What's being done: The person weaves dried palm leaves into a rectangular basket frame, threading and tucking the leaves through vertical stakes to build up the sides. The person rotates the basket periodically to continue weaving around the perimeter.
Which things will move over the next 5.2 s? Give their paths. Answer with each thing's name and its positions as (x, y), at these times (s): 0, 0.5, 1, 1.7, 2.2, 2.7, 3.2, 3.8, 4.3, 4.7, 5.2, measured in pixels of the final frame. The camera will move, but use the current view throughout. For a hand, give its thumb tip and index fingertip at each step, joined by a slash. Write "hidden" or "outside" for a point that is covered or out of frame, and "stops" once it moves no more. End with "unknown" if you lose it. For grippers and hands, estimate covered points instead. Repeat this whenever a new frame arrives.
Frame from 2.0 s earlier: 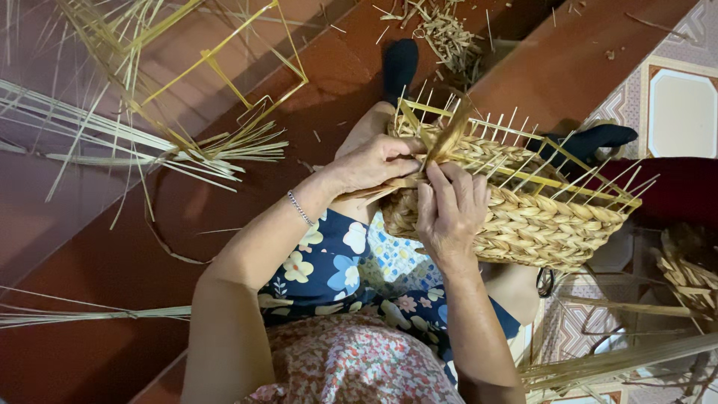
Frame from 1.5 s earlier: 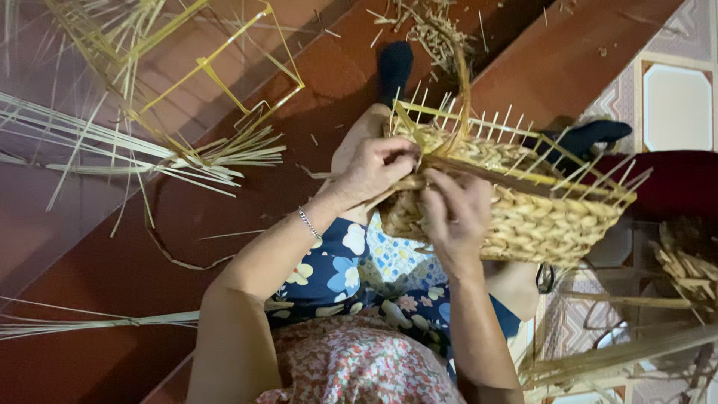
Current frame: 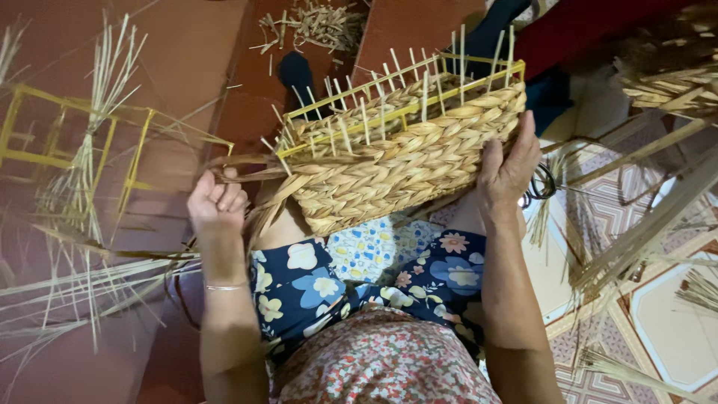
woven rectangular basket with yellow frame: (402, 148) (393, 142) (373, 153) (388, 145) (385, 143) (386, 145) (372, 147) (382, 147) (382, 145) (357, 124) (384, 110)
dried palm leaf strands: (252, 174) (229, 195) (223, 201) (279, 187) (286, 190) (290, 190) (292, 175) (311, 149) (299, 153) (307, 60) (409, 84)
left hand: (205, 166)/(218, 161) (161, 205)/(178, 201) (180, 219)/(212, 233) (313, 233)/(307, 221) (301, 209)/(295, 190) (290, 202)/(291, 192) (292, 154)/(278, 136) (274, 165)/(271, 159) (246, 178)/(230, 164) (282, 163)/(256, 142) (325, 160)/(314, 138)
right hand: (494, 141)/(532, 116) (476, 142)/(494, 118) (300, 167)/(296, 157) (317, 170)/(310, 153) (312, 168)/(309, 154) (310, 178)/(309, 156) (306, 165)/(305, 152) (316, 156)/(318, 147) (298, 157)/(307, 147) (357, 66)/(376, 39) (508, 73)/(539, 19)

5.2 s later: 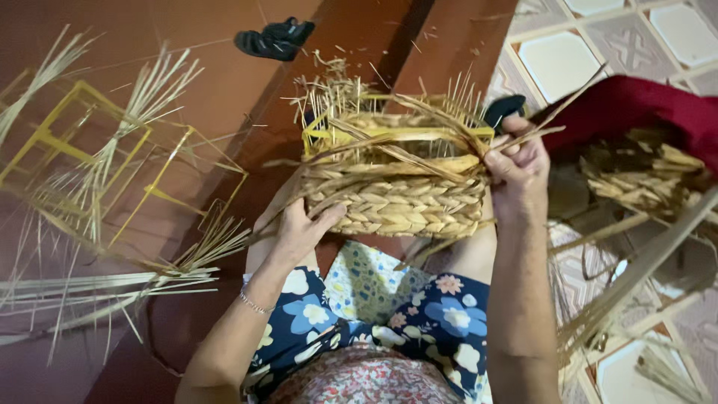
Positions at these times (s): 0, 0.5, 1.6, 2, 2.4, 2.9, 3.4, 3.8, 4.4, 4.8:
woven rectangular basket with yellow frame: (395, 174) (420, 196) (416, 198) (409, 197) (412, 200) (418, 194) (420, 193) (413, 192) (424, 194) (425, 195)
dried palm leaf strands: (415, 157) (440, 211) (415, 221) (445, 205) (438, 215) (441, 227) (448, 237) (437, 234) (419, 225) (472, 198)
left hand: (340, 208)/(333, 190) (370, 236)/(354, 207) (424, 279)/(429, 257) (449, 224)/(445, 222) (452, 254)/(459, 241) (422, 231)/(428, 205) (434, 242)/(431, 210) (412, 247)/(419, 229) (384, 232)/(400, 208) (448, 252)/(469, 236)
right hand: (489, 157)/(509, 125) (494, 223)/(515, 198) (479, 222)/(484, 212) (481, 224)/(487, 222) (479, 224)/(481, 217) (467, 233)/(470, 221) (470, 212)/(499, 202) (475, 219)/(466, 210) (458, 238)/(463, 228) (461, 254)/(467, 241)

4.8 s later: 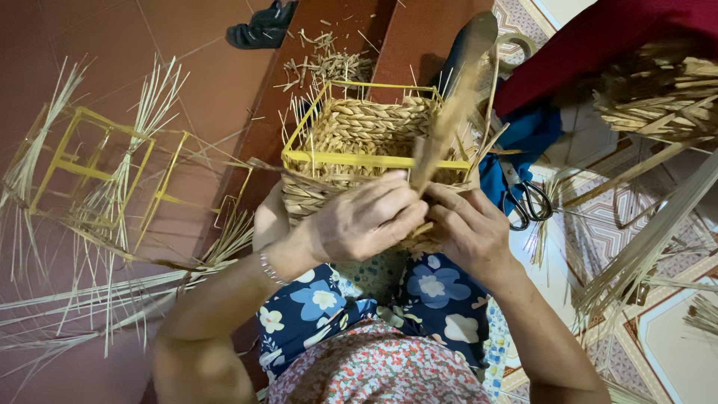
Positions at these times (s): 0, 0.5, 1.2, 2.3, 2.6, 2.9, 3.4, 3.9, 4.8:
dried palm leaf strands: (430, 157) (449, 164) (434, 169) (395, 166) (377, 162) (392, 198) (379, 203) (375, 202) (380, 185)
left hand: (407, 223)/(420, 203) (406, 211)/(426, 192) (393, 161)/(411, 162) (363, 142)/(367, 125) (346, 127)/(346, 87) (419, 177)/(425, 173) (379, 180)/(370, 179) (372, 190)/(363, 189) (371, 196)/(371, 179)
right hand: (436, 220)/(434, 206) (444, 219)/(438, 212) (436, 220)/(434, 214) (436, 203)/(447, 184) (437, 198)/(436, 185) (440, 208)/(433, 193) (451, 189)/(469, 162) (439, 174)/(449, 173) (402, 208)/(390, 193)

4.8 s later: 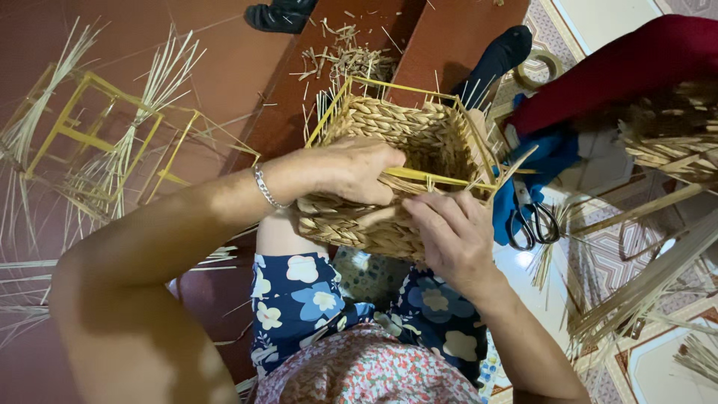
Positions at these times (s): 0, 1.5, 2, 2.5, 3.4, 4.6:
dried palm leaf strands: (398, 189) (417, 213) (446, 209) (447, 208) (444, 232) (432, 237)
left hand: (386, 198)/(387, 180) (411, 277)/(436, 247) (385, 204)/(393, 201) (386, 209)/(391, 200) (400, 188)/(403, 190) (453, 187)/(456, 162)
right hand: (420, 215)/(411, 199) (476, 217)/(485, 200) (463, 214)/(493, 227) (471, 213)/(488, 225) (445, 266)/(462, 276) (469, 221)/(462, 202)

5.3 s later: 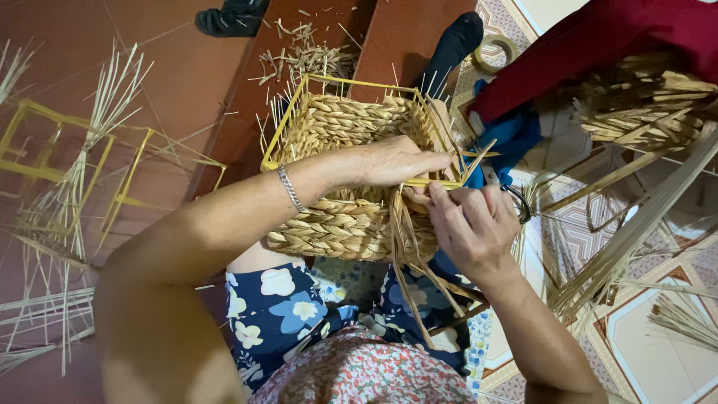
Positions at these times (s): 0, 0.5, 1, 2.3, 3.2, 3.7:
dried palm leaf strands: (404, 230) (403, 234) (401, 228) (389, 226) (446, 213) (446, 219)
left hand: (450, 163)/(422, 193) (368, 210)/(407, 159) (375, 214)/(392, 183) (376, 208)/(392, 195) (419, 196)/(419, 192) (423, 211)/(427, 195)
right hand: (433, 198)/(435, 185) (419, 203)/(427, 194) (426, 206)/(435, 205) (421, 213)/(422, 197) (502, 211)/(466, 199) (471, 195)/(469, 193)

